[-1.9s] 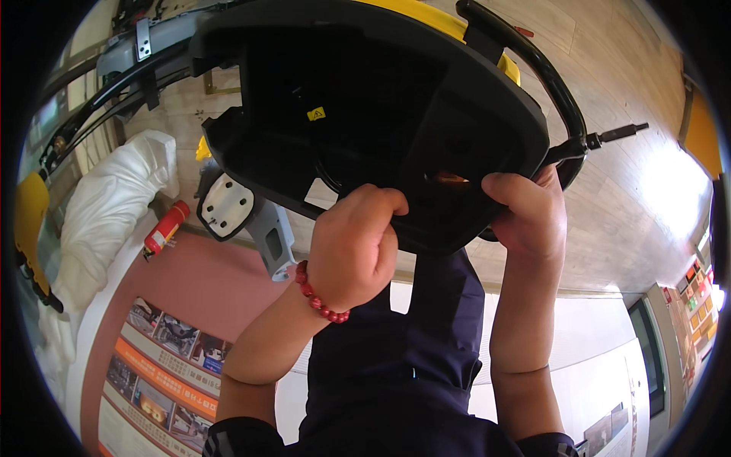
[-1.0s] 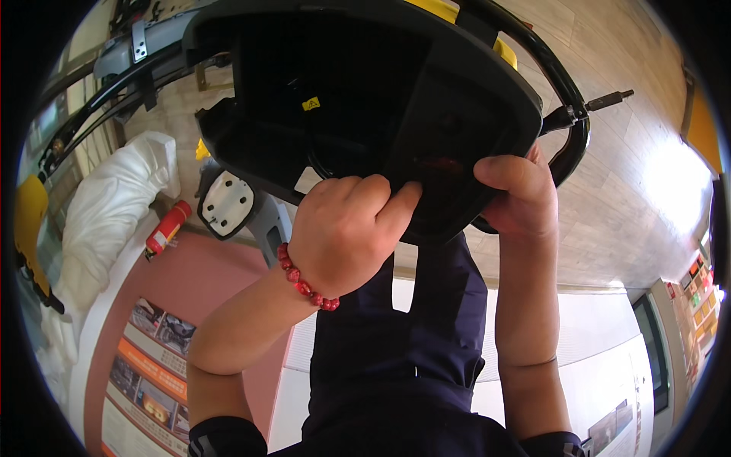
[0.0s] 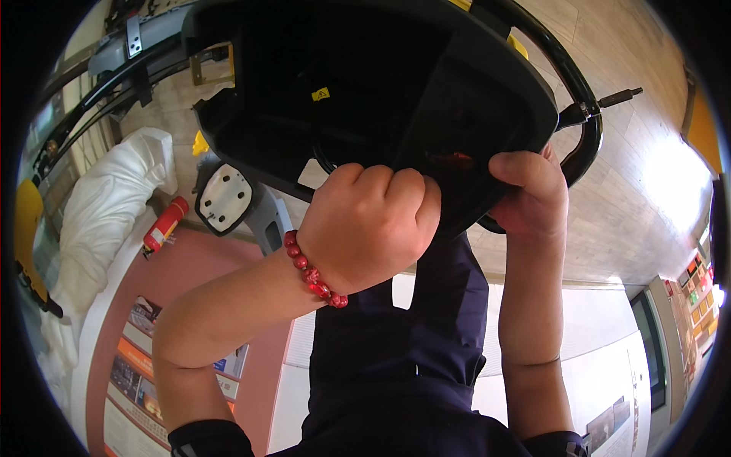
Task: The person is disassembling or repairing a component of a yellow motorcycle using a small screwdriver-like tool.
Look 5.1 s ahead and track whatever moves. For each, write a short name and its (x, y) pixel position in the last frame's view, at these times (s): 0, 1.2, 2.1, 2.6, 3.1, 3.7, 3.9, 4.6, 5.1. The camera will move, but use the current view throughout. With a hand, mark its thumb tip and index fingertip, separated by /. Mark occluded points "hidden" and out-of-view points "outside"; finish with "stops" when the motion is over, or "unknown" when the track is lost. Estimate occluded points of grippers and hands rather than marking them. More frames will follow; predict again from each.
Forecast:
black plastic seat storage bucket: (373, 109) (376, 109) (377, 109) (378, 109) (379, 108) (385, 98) (381, 94) (373, 89) (366, 92)
black-handled screwdriver: (583, 111) (580, 102) (563, 91) (562, 89) (564, 89) (548, 64) (551, 65) (562, 69) (625, 121)
small black screw: hidden hidden hidden hidden hidden (423, 237) (407, 230) hidden hidden
left hand: (401, 204)/(418, 183) (413, 196)/(421, 183) (400, 195)/(419, 179) (404, 193)/(420, 177) (428, 207)/(425, 201) (413, 228)/(417, 226) (397, 225)/(403, 213) (239, 126)/(232, 138) (261, 139)/(264, 134)
right hand: (498, 164)/(468, 103) (496, 147)/(468, 95) (492, 154)/(455, 105) (493, 152)/(458, 97) (493, 148)/(462, 98) (492, 104)/(493, 104) (502, 101)/(494, 98) (524, 97)/(524, 101) (577, 123)/(571, 108)

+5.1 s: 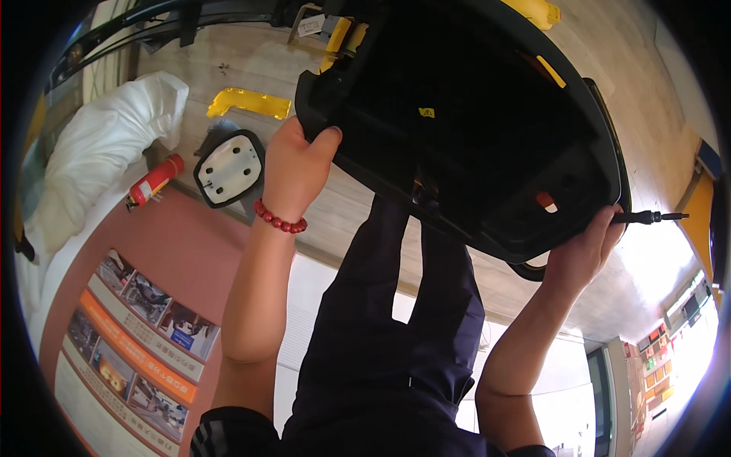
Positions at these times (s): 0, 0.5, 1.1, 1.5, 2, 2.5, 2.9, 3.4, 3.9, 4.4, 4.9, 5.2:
black plastic seat storage bucket: (463, 128) (460, 123) (450, 115) (438, 111) (445, 108) (440, 106) (433, 108) (440, 100) (441, 101) (447, 99) (468, 110) (467, 113)
black-handled screwdriver: (642, 217) (649, 245) outside outside outside outside outside outside outside outside (582, 186) (571, 185)
left hand: (334, 130)/(332, 125) (350, 149)/(349, 143) (369, 153)/(365, 144) (380, 156)/(366, 154) (378, 163)/(370, 151) (378, 155)/(368, 144) (374, 142)/(359, 145) (374, 116)/(351, 136) (374, 113)/(355, 132) (363, 109)/(351, 127) (347, 111)/(338, 124) (343, 107)/(328, 131)
right hand: (608, 209)/(605, 193) (637, 242)/(626, 243) outside outside outside outside outside outside outside outside (567, 204)/(592, 189) (551, 195)/(568, 192)

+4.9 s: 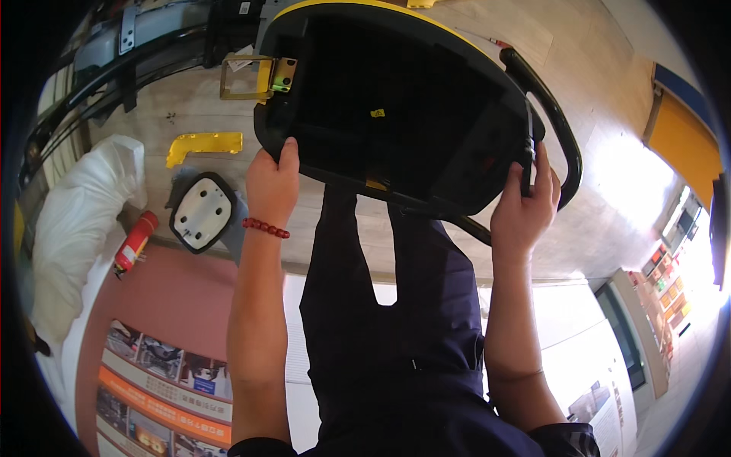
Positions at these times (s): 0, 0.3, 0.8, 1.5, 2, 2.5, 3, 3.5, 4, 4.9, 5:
black plastic seat storage bucket: (400, 109) (394, 110) (386, 108) (357, 72) (324, 28) (348, 28) (383, 41) (365, 45) (347, 57) (380, 100) (385, 104)
black-handled screwdriver: (529, 149) (518, 149) (484, 167) (397, 262) (364, 205) (420, 198) (452, 228) (461, 211) (461, 158) (481, 178) (486, 198)
left hand: (291, 140)/(287, 152) (287, 137)/(279, 161) (322, 155)/(298, 158) (353, 165)/(354, 156) (337, 145)/(342, 139) (379, 132)/(376, 117) (420, 176)/(471, 168) (408, 180)/(455, 158) (302, 26)/outside (275, 67)/(299, 38) (297, 120)/(319, 101)
right hand: (518, 169)/(540, 149) (501, 164)/(517, 156) (472, 179)/(478, 182) (401, 260)/(411, 234) (353, 227)/(379, 191) (402, 217)/(437, 197) (444, 217)/(456, 217) (442, 207)/(445, 218) (451, 182)/(489, 166) (472, 190)/(501, 168) (471, 199)/(496, 178)

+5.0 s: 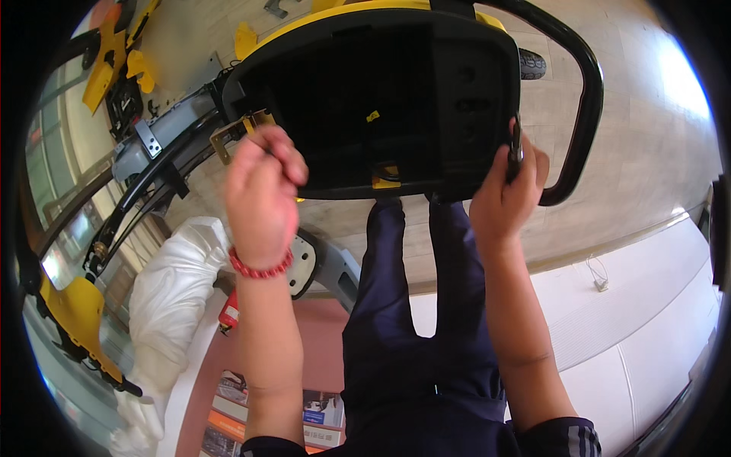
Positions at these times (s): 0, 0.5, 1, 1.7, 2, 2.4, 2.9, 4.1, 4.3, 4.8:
black plastic seat storage bucket: (372, 105) (381, 99) (381, 99) (382, 106) (383, 107) (381, 105) (381, 102) (384, 99) (384, 102) (389, 96)
black-handled screwdriver: (515, 151) (514, 205) (411, 112) (306, 62) (300, 43) (301, 54) (293, 55) (293, 47) (288, 52) (282, 37)
small black screw: (268, 151) (352, 220) (267, 175) hidden hidden hidden hidden hidden hidden hidden
left hand: (275, 159)/(284, 136) (351, 224)/(361, 209) (264, 176)/(269, 166) (286, 153)/(277, 150) (287, 148)/(274, 145) (287, 147)/(273, 145) (285, 147)/(272, 145) (285, 151)/(270, 148) stops
right hand: (502, 160)/(511, 121) (481, 212)/(470, 205) (429, 161)/(417, 121) (317, 67)/(303, 48) (309, 55)/(295, 39) (304, 63)/(291, 49) (295, 65)/(285, 50) (297, 54)/(282, 42) (293, 60)/(281, 48) (294, 46)/(282, 34)

